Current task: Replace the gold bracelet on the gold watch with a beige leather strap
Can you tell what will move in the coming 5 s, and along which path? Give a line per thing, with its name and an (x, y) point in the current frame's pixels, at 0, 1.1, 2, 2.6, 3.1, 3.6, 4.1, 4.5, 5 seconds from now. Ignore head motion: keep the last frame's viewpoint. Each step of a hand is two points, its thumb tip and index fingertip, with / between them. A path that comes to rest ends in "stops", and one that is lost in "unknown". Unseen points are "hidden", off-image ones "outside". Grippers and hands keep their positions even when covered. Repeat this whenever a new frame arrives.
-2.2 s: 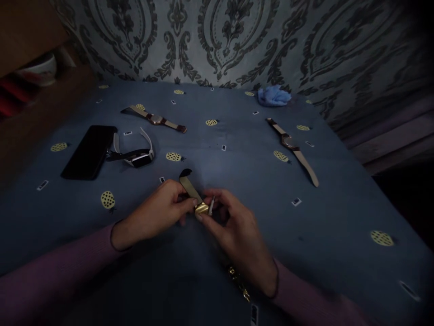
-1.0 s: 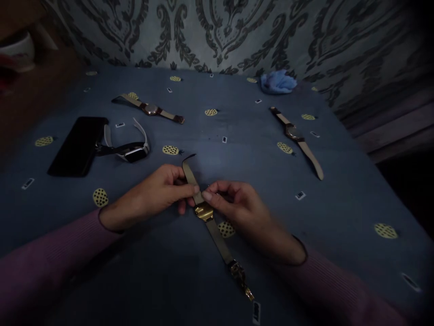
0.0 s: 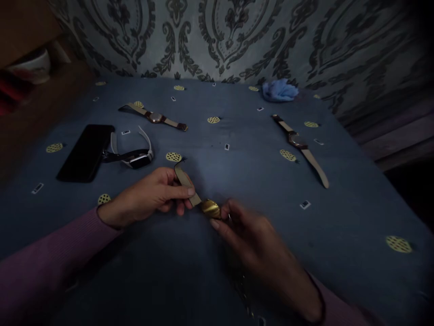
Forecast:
gold watch with strap and gold clasp: (210, 209) (208, 217) (208, 216) (207, 217) (206, 214) (207, 215) (205, 215) (205, 215) (203, 221)
left hand: (198, 192)/(191, 199) (199, 194)/(193, 202) (199, 194)/(192, 202) (201, 203)/(192, 201) (202, 199)/(192, 198) (206, 202)/(192, 199) (209, 202)/(193, 200) (207, 201)/(191, 200) (201, 206)/(195, 207)
right hand: (213, 219)/(220, 226) (211, 218)/(203, 228) (209, 217)/(207, 230) (206, 221)/(203, 232) (206, 216)/(197, 225) (208, 215)/(200, 228) (206, 214)/(193, 223) (206, 213)/(200, 229) (204, 220)/(204, 224)

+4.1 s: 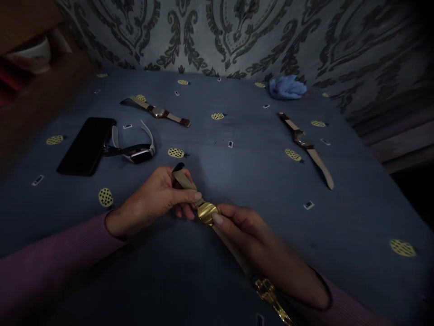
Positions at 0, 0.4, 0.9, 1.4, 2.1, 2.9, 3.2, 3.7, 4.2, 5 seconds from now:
gold watch with strap and gold clasp: (207, 213) (207, 212) (205, 218) (206, 217) (208, 221) stops
beige leather strap piece: (184, 181) (185, 182) (190, 186) (195, 187) stops
thin metal spring bar tool: hidden hidden hidden hidden (225, 216) (253, 217) (230, 219) (222, 224) (220, 217) (229, 212)
left hand: (212, 199)/(195, 197) (209, 199)/(193, 197) (203, 203)/(197, 204) (206, 204)/(200, 205) stops
right hand: (208, 211)/(195, 220) (208, 210)/(201, 226) (206, 217)/(205, 222) (197, 223)/(207, 215) (205, 223)/(214, 203) (241, 214)/(230, 206) (217, 210)/(222, 217) (212, 215)/(219, 223) (209, 218)/(220, 215) (225, 208)/(222, 204)

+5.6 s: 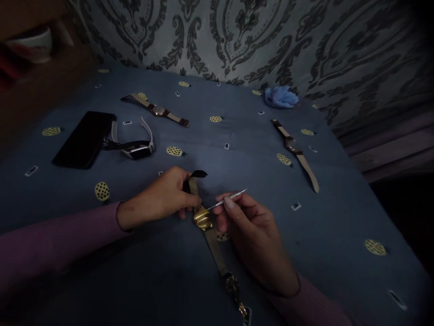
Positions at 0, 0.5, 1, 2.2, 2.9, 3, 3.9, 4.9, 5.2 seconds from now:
beige leather strap piece: (194, 186) (194, 185) (193, 184) (193, 184) (194, 185) (193, 184) (187, 184) (187, 185) (186, 180)
thin metal spring bar tool: (227, 200) (220, 209) (217, 210) (215, 215) (214, 216) (214, 214) (214, 203) (215, 203) (214, 198)
left hand: (202, 204)/(196, 204) (202, 202)/(197, 206) (199, 200)/(199, 207) (196, 200)/(197, 207) (199, 199)/(195, 207) (200, 197)/(196, 205) (196, 195)/(194, 204) (199, 196)/(195, 203) (197, 191)/(195, 198)
right hand: (221, 197)/(218, 201) (212, 209)/(206, 213) (212, 210)/(208, 214) (211, 215)/(202, 220) (208, 214)/(201, 221) (210, 214)/(203, 221) (200, 224)/(202, 218) (201, 221)/(203, 211) (203, 213)/(203, 207)

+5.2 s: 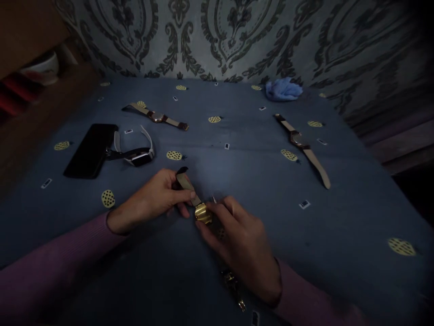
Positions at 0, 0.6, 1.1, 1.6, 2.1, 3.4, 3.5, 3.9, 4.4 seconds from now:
thin metal spring bar tool: (214, 200) (213, 200) (214, 199) (213, 199) (213, 199) (214, 200) (214, 199) (211, 200) (218, 228)
right hand: (203, 216)/(204, 209) (204, 214)/(204, 208) (204, 214)/(204, 209) (204, 215)/(204, 211) (203, 215)/(204, 211) (202, 215)/(202, 207) (202, 215)/(203, 207) (203, 214)/(202, 216) (202, 216)/(202, 228)

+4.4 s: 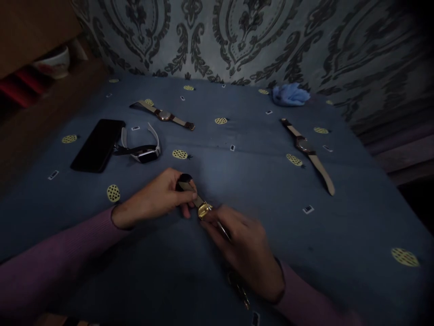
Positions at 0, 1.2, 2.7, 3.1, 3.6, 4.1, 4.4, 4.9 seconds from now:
beige leather strap piece: (188, 187) (187, 189) (187, 193) (186, 193) (186, 193) (184, 195) (183, 197) (183, 201)
thin metal spring bar tool: (222, 227) (228, 219) (229, 219) (226, 217) (225, 216) (224, 218) stops
left hand: (197, 196)/(198, 201) (198, 197)/(196, 202) (199, 199)/(196, 204) (199, 199)/(196, 203) (199, 200)/(196, 205) (199, 202)/(195, 204) stops
right hand: (207, 215)/(206, 227) (222, 209)/(216, 219) (215, 211)/(215, 220) (215, 211)/(214, 219) (213, 211)/(213, 221) (213, 213)/(210, 220) (212, 213)/(210, 222) (211, 215)/(209, 227)

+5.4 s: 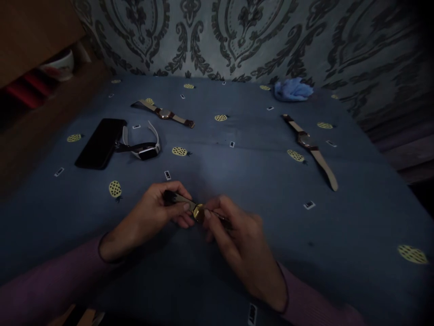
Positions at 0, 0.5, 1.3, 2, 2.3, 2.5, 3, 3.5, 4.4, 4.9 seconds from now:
gold watch with strap and gold clasp: (199, 213) (198, 216) (195, 216) (198, 217) (200, 217) (200, 215) (199, 215) (211, 208) (192, 200) (196, 181)
beige leather strap piece: (179, 198) (176, 202) (176, 207) (175, 207) (171, 205) (171, 205) (167, 202) (170, 187) (134, 179) (137, 184)
thin metal spring bar tool: (218, 216) (215, 217) (206, 217) (223, 215) (207, 193) (207, 194) (209, 192) (221, 181) (202, 179) (205, 164)
left hand: (198, 206)/(192, 205) (197, 208)/(189, 209) (191, 211)/(189, 216) (192, 212)/(187, 215) (191, 210)/(184, 211) (191, 211)/(184, 212) (188, 207)/(183, 208) (190, 194)/(186, 196) (154, 181)/(150, 181) (152, 188)/(149, 189)
right hand: (207, 211)/(205, 222) (208, 216)/(206, 230) (207, 218)/(207, 232) (212, 212)/(200, 215) (198, 220)/(202, 209) (198, 216)/(203, 215) (201, 219)/(199, 210) (210, 212)/(207, 201) (198, 201)/(189, 194) (201, 186)/(194, 182)

